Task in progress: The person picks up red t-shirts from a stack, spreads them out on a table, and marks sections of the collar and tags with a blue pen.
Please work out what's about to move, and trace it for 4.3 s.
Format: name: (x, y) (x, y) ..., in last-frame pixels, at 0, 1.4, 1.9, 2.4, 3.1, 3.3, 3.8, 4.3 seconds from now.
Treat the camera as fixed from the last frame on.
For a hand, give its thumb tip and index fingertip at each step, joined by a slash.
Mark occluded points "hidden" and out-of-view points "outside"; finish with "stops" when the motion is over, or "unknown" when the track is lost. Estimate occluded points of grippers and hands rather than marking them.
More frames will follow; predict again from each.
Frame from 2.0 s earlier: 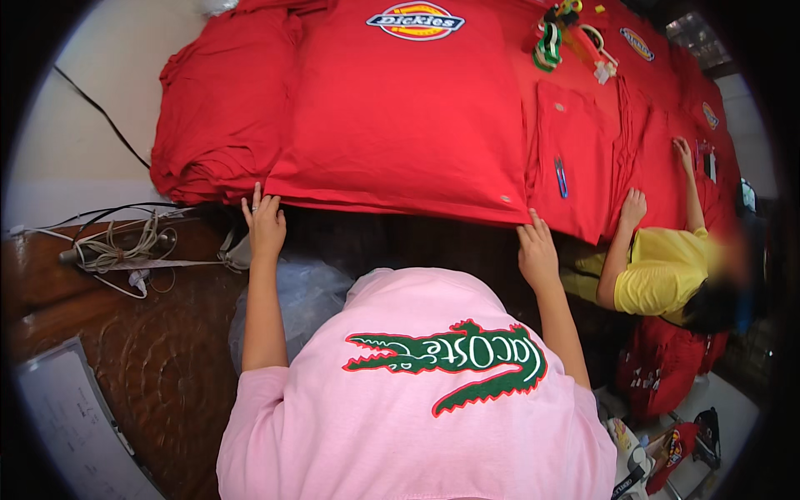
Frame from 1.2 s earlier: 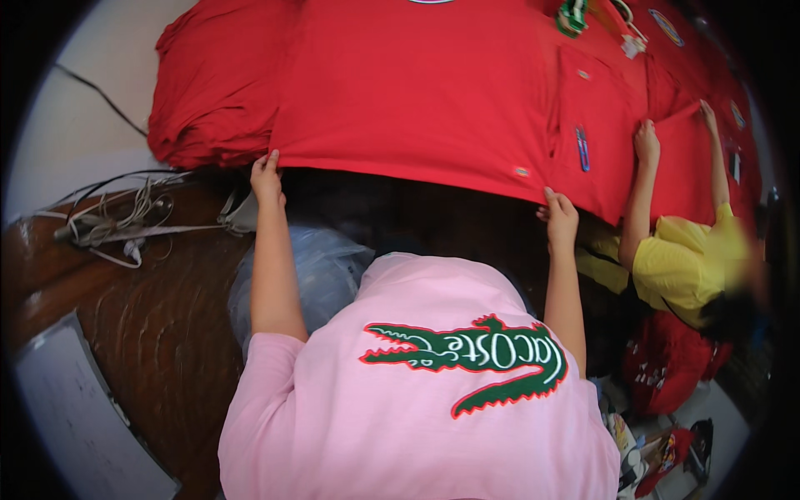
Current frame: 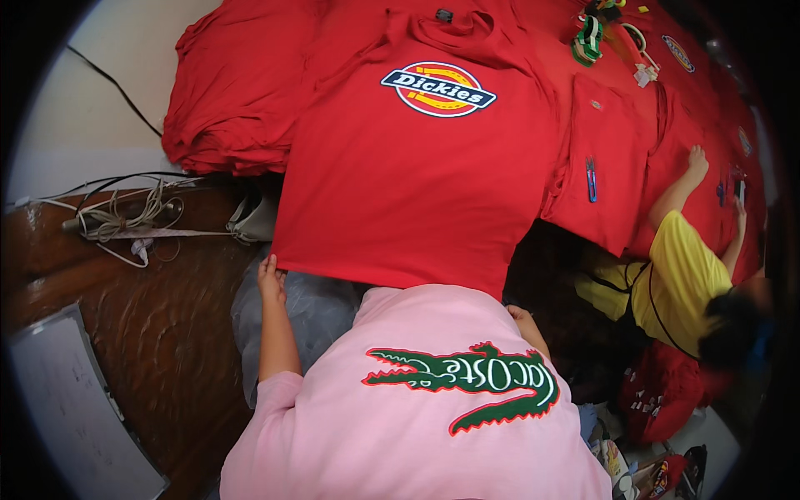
red Dickies tank top: (419, 160) (422, 133) (424, 115) (418, 75) (419, 78) (420, 73) (419, 71) (422, 82)
blue thread snips: (591, 180) (567, 82) (502, 25) hidden hidden hidden hidden (541, 19)
left hand: (272, 252)/(271, 251) (368, 67)/(358, 78) (384, 30)/(394, 37) outside (359, 2)/(376, 9) outside outside outside
right hand: (498, 316)/(499, 318) (560, 93)/(554, 94) (493, 37)/(503, 42) (545, 30)/(554, 25) (519, 10)/(507, 16) (534, 12)/(525, 14) (547, 20)/(551, 23) (536, 14)/(548, 15)

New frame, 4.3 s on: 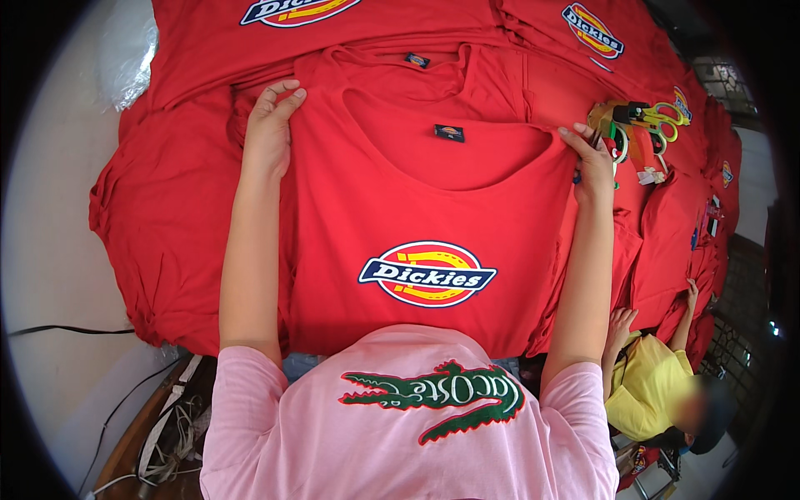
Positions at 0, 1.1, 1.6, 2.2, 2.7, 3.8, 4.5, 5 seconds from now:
blue thread snips: (576, 177) (449, 159) (447, 159) (466, 149) (453, 157) (452, 161) (452, 160) (473, 153)
left hand: (304, 92)/(300, 82) (420, 133)/(419, 128) (420, 134)/(419, 130) (426, 135)/(427, 127) (425, 135)/(432, 122) stops
right hand: (560, 133)/(573, 126) (439, 163)/(448, 156) (437, 161)/(446, 154) (453, 154)/(461, 150) (442, 161)/(449, 153) (441, 164)/(449, 157) (442, 159)/(450, 153) (458, 154)/(463, 151)

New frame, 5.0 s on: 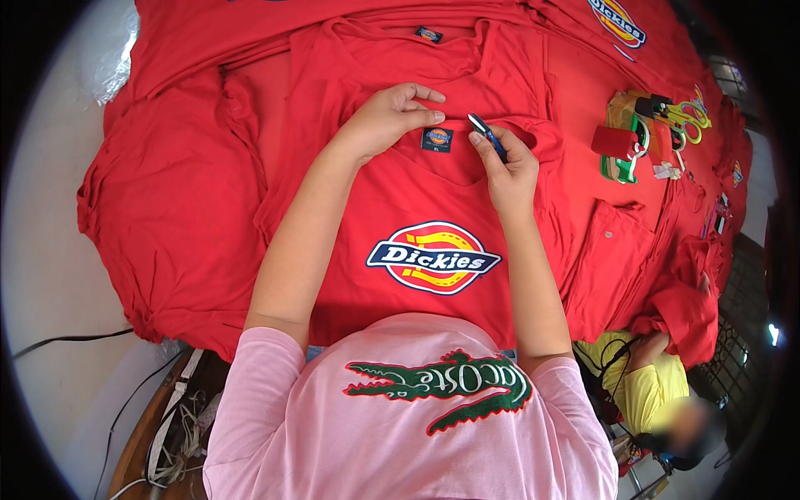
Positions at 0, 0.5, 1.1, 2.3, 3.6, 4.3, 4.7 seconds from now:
red Dickies tank top: (431, 280) (430, 280) (430, 280) (431, 284) (421, 322) (432, 323) (421, 270)
blue thread snips: (489, 137) (470, 146) (468, 142) (554, 141) (543, 283) (525, 284) (595, 258)
left hand: (442, 116)/(441, 100) (439, 118)/(443, 98) (437, 119)/(441, 103) (415, 78)/(415, 59) (305, 304)/(297, 298) (321, 274)/(307, 263) (308, 240)/(295, 227)
right hand: (472, 138)/(477, 134) (455, 148)/(464, 138) (459, 143)/(467, 133) (538, 133)/(540, 139) (532, 281)/(540, 281) (518, 290)/(514, 275) (577, 269)/(581, 264)

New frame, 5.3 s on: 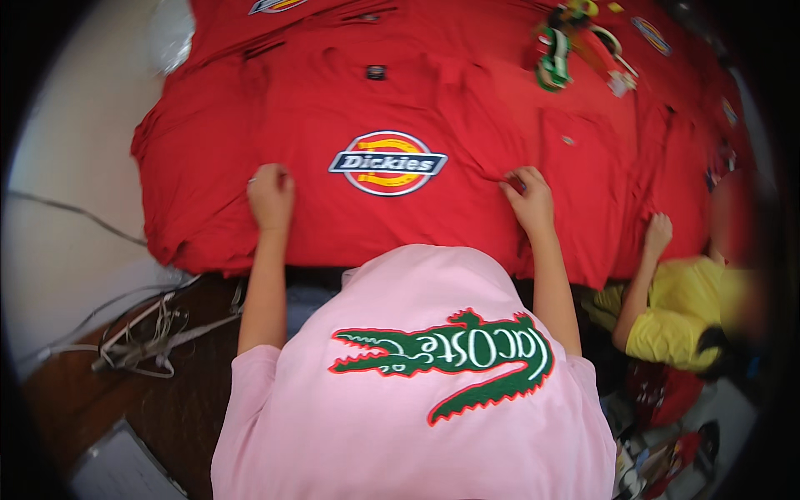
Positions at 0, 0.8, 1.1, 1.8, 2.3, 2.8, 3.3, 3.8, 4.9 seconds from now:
red Dickies tank top: (390, 200) (370, 196) (373, 193) (380, 185) (366, 150) (350, 148) (378, 183) (388, 182) (385, 194)
blue thread snips: (518, 185) (476, 204) (497, 192) (484, 68) (511, 45) (547, 44) (513, 214) (515, 210) (533, 83)
left hand: (289, 176)/(285, 176) (316, 207)/(321, 196) (307, 197)/(305, 189) (301, 75)/(302, 75) (256, 26)/(295, 21) (209, 33)/(263, 18) (303, 242)/(307, 227) (308, 243)/(308, 224) (254, 71)/(257, 63)
right hand: (509, 183)/(513, 175) (479, 208)/(482, 198) (492, 196)/(509, 194) (468, 70)/(473, 76) (507, 19)/(508, 22) (538, 34)/(542, 33) (502, 235)/(507, 212) (499, 223)/(508, 209) (532, 61)/(527, 64)

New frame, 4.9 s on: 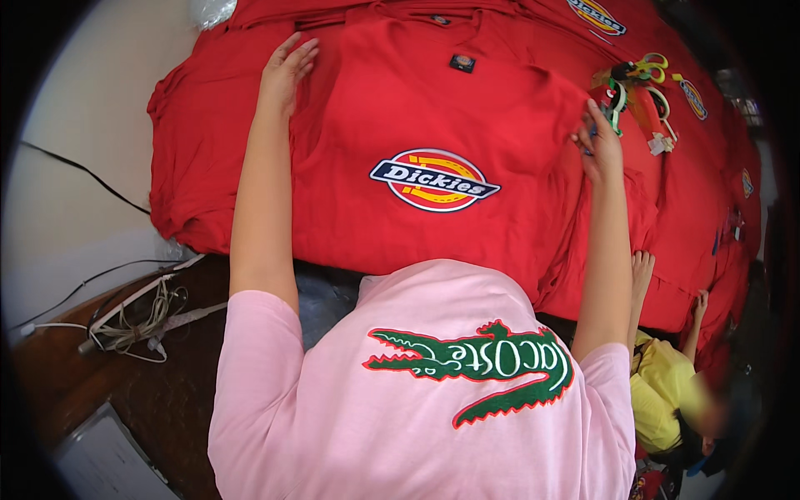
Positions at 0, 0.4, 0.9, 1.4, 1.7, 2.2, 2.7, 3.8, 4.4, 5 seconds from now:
red Dickies tank top: (428, 212) (428, 220) (428, 218) (423, 235) (385, 243) (309, 21) (421, 188) (429, 175) (430, 177) (422, 178)
blue thread snips: (590, 135) (577, 215) stops
left hand: (307, 51)/(309, 42) (300, 166)/(301, 157) (310, 181)/(304, 172) (289, 202)/(270, 198) (153, 170)/(151, 148) (139, 30)/(153, 15) (282, 204)/(286, 198) (470, 94)/(468, 81) (499, 85)/(488, 85) (397, 121)/(398, 97)
right hand: (591, 110)/(584, 111) (574, 215)/(582, 206) (546, 222)/(556, 225) (553, 275)/(567, 279) (688, 276)/(696, 241) (739, 140)/(733, 118) (550, 251)/(552, 246) (547, 102)/(543, 108) (527, 90)/(539, 90) (497, 150)/(506, 124)

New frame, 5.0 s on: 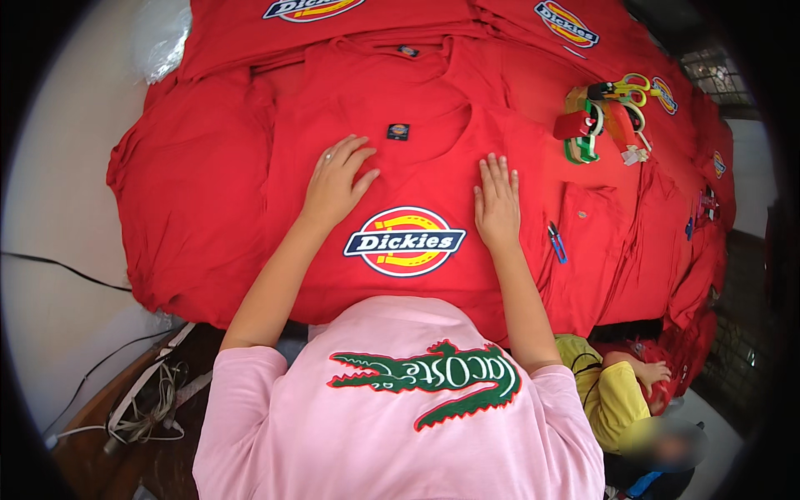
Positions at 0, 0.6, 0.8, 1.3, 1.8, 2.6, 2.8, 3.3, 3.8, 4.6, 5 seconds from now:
left hand: (372, 172)/(371, 146) (303, 111)/(290, 101) (327, 126)/(305, 104) (335, 257)/(305, 218) (372, 201)/(350, 165) (356, 136)/(336, 102) (371, 189)/(356, 151) (320, 277)/(297, 250) (373, 164)/(374, 127) (379, 151)/(385, 115) (379, 124)/(374, 113)
right hand: (475, 188)/(483, 160) (480, 157)/(495, 129) (486, 164)/(505, 137) (484, 243)/(513, 216) (446, 204)/(462, 175) (463, 142)/(482, 115) (426, 194)/(442, 162) (478, 256)/(502, 233) (412, 160)/(417, 144) (418, 140)/(410, 133) (428, 120)/(429, 114)

